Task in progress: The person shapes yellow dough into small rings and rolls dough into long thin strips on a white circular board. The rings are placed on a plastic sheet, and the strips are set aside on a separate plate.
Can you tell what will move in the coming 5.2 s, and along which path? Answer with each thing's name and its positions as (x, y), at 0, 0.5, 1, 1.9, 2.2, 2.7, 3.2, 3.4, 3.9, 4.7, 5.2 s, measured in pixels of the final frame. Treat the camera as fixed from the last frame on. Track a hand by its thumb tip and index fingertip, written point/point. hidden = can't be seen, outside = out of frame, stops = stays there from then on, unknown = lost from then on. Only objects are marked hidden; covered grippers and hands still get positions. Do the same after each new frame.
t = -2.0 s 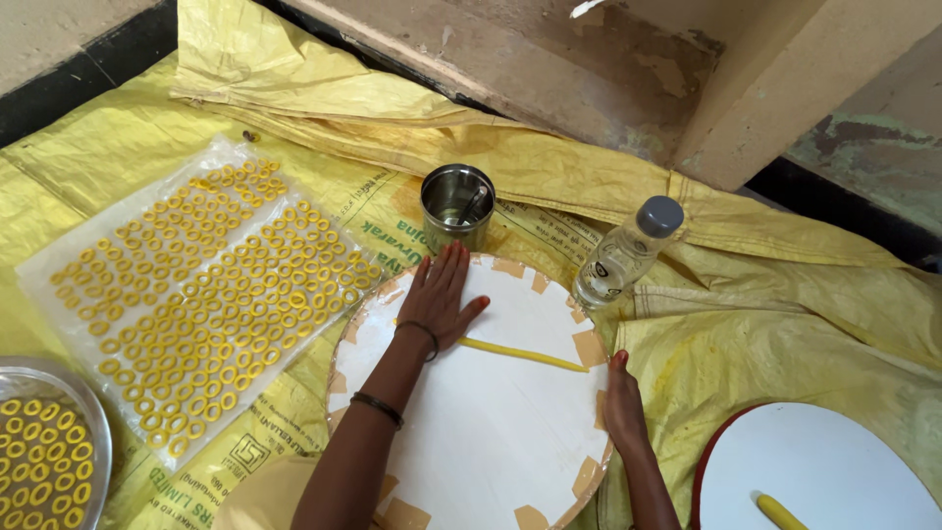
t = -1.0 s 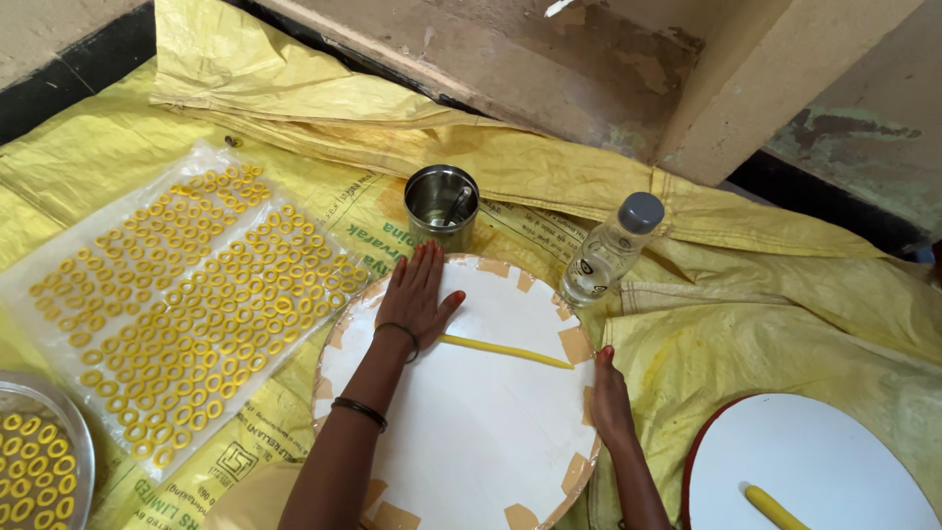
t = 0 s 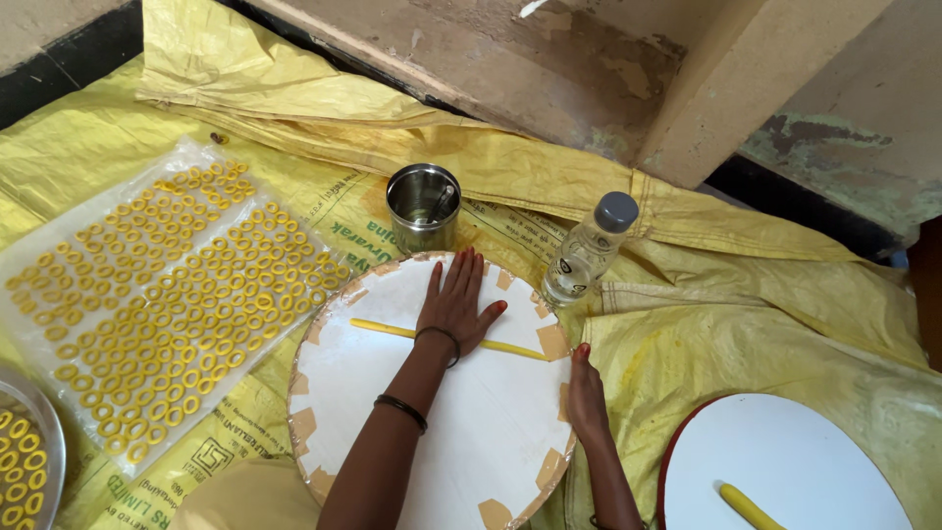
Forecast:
yellow dough strip: (449, 339) (435, 393) (446, 346) (440, 371) (445, 358) (431, 407) (446, 352) (440, 373) (452, 359) (438, 403) (461, 340)
left hand: (505, 302)/(475, 253) (484, 426)/(466, 361) (527, 314)/(497, 265) (556, 366)/(536, 310) (563, 354)/(549, 299) (555, 467)/(544, 395) (523, 320)/(498, 270) (497, 377)/(475, 319) (512, 340)/(488, 288) (444, 427)/(426, 363) (482, 294)/(457, 249)
right hand: (584, 345)/(571, 355) (579, 337)/(561, 350) (577, 343)/(554, 354) (576, 341)/(558, 349) (578, 340)/(546, 361) (588, 336)/(560, 337) (590, 341)/(556, 339) (590, 339)/(554, 338) (594, 344)/(563, 346) (594, 340)/(567, 343) (598, 348)/(582, 352)

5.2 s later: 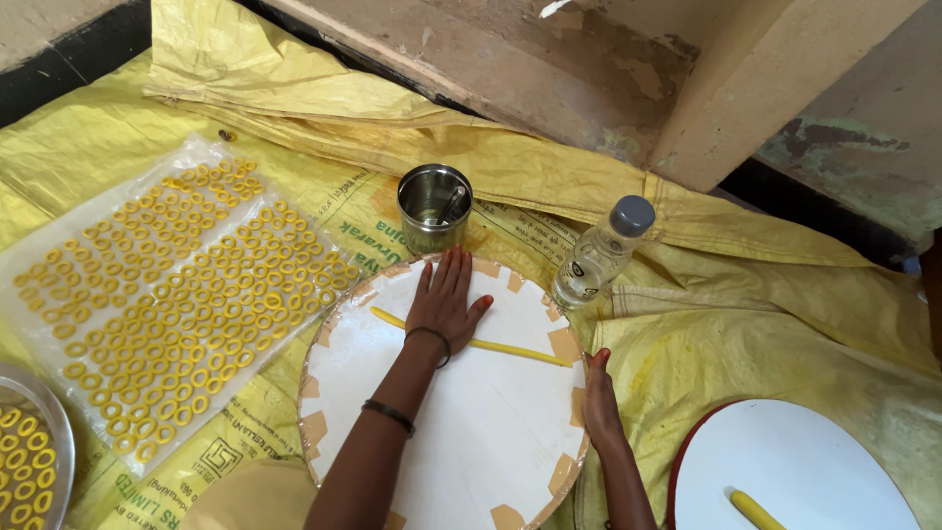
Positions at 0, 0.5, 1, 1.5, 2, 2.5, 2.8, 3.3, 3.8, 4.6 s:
yellow dough strip: (468, 342) (455, 394) (467, 344) (450, 409) (454, 339) (438, 381) (436, 365) (444, 356) (443, 375) (464, 351)
left hand: (490, 295)/(465, 250) (442, 390)/(424, 334) (451, 276)/(423, 226) (411, 406)/(400, 346) (455, 283)/(428, 233) (474, 442)/(461, 374) (499, 390)/(487, 330) (509, 377)/(499, 322) (534, 416)/(519, 354) (471, 384)/(442, 319)
right hand: (606, 351)/(588, 354) (605, 345)/(580, 344) (609, 354)/(586, 355) (607, 347)/(584, 348) (603, 350)/(580, 352) (586, 343)/(550, 345) (581, 344)/(559, 345) (584, 342)/(553, 341) (585, 342)/(555, 343) (551, 349)/(557, 334)

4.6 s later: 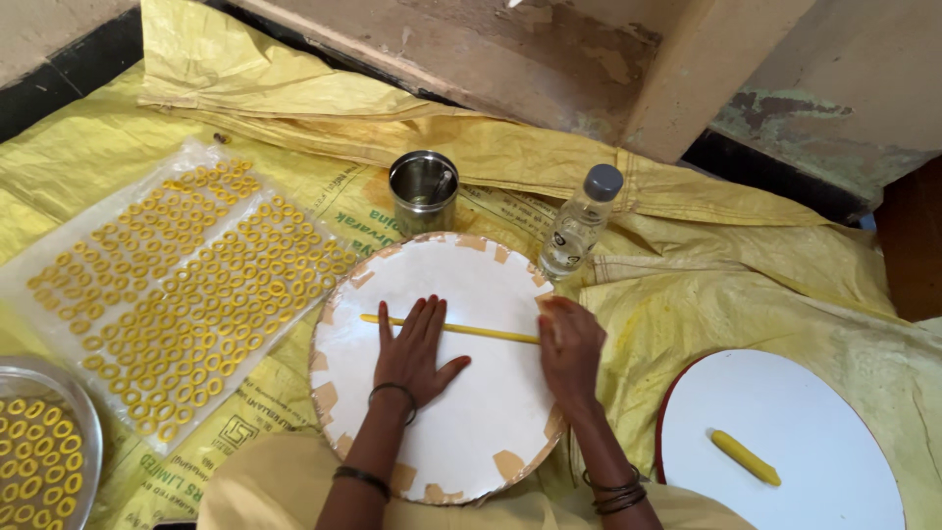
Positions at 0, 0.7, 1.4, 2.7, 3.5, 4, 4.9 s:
yellow dough strip: (459, 328) (457, 326) (453, 329) (432, 335) (442, 331) (447, 316) (449, 325)
left hand: (468, 359)/(437, 301) (473, 357)/(461, 307) (471, 355)/(459, 307) (438, 351)/(430, 306) (444, 334)/(437, 294) (512, 264)/(471, 220) (527, 299)/(497, 250)
right hand: (541, 320)/(546, 306) (467, 329)/(469, 321) (498, 312)/(499, 312) (784, 396)/(802, 393) (552, 347)/(571, 331) (563, 349)/(569, 341) (567, 348)/(565, 340)

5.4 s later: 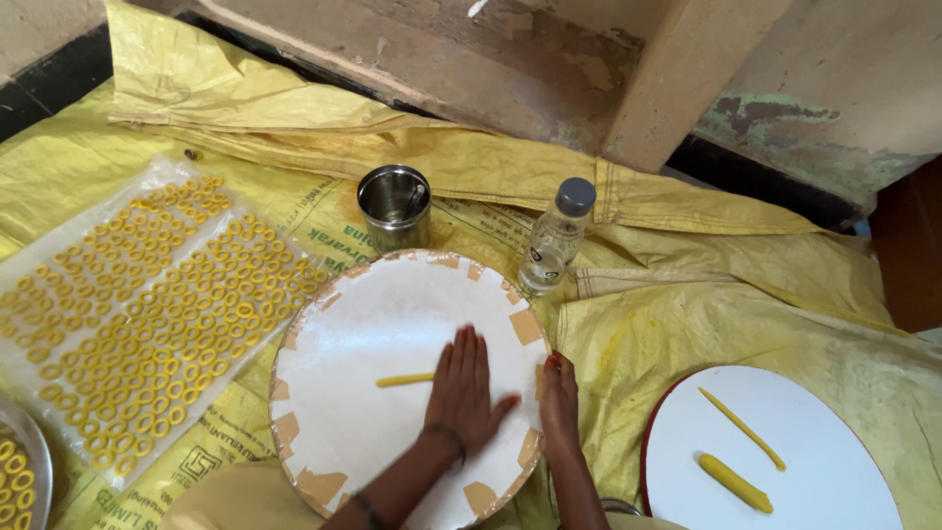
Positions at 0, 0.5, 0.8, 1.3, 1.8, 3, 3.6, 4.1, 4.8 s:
yellow dough strip: (431, 377) (436, 357) (439, 336) (437, 401) (448, 334) (445, 335) (443, 365) (444, 345) (442, 346)
left hand: (518, 393)/(475, 336) (519, 350)/(491, 297) (519, 298)/(481, 250) (525, 460)/(493, 389) (506, 299)/(475, 252) (494, 317)/(463, 267) (482, 385)/(459, 326) (472, 336)/(443, 285) (461, 333)/(436, 282)

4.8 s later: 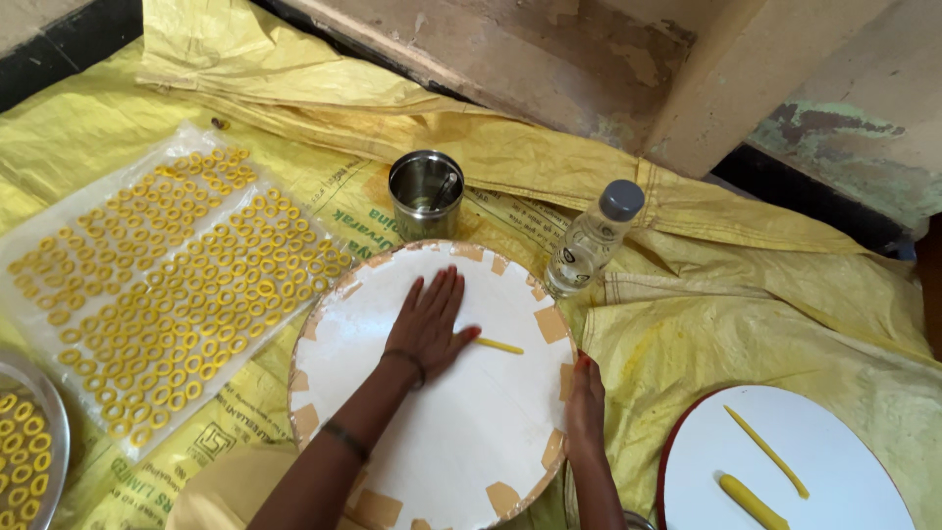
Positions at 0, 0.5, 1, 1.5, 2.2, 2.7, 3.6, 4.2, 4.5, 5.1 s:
yellow dough strip: (459, 339) (452, 352) (451, 350) (453, 332) (450, 322) (443, 368) (441, 341) (442, 340) (440, 317) (432, 364)
left hand: (480, 327)/(458, 273) (465, 360)/(438, 301) (455, 359)/(436, 304) (461, 317)/(434, 263) (457, 296)/(429, 247) (441, 390)/(416, 329) (439, 336)/(413, 282) (440, 332)/(415, 282) (445, 293)/(418, 245) (424, 385)/(397, 327)

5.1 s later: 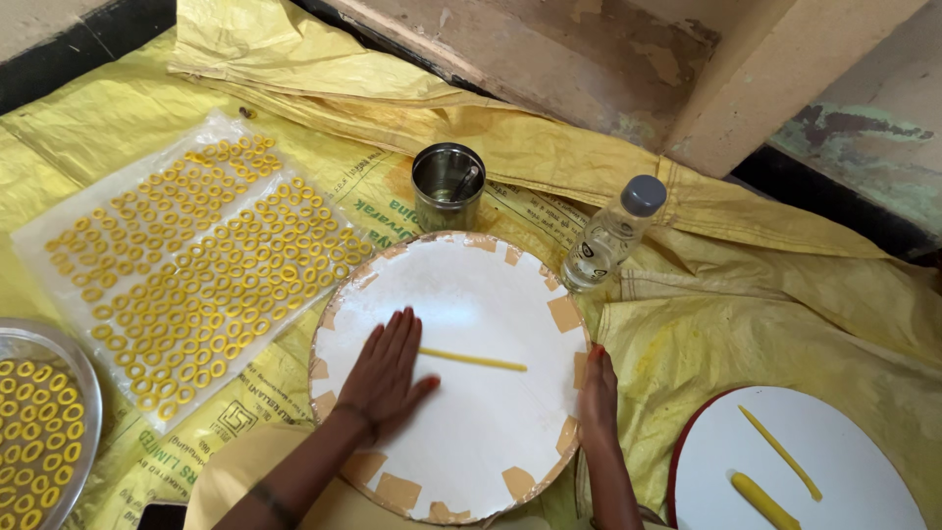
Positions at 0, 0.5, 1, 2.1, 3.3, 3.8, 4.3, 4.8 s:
yellow dough strip: (446, 355) (446, 311) (437, 346) (441, 333) (438, 350) (443, 329) (440, 347) (442, 338)
left hand: (438, 375)/(413, 318) (449, 299)/(427, 248) (475, 363)/(452, 304) (499, 347)/(474, 289) (496, 384)/(483, 323) (541, 309)/(511, 259) (543, 378)/(522, 320) (554, 346)/(528, 292)
right hand: (599, 351)/(598, 348) (599, 353)/(596, 353) (590, 349)/(589, 348) (605, 406)/(680, 385) (585, 356)/(579, 350) (612, 369)/(612, 348) (592, 356)/(579, 350) (591, 362)/(578, 356)

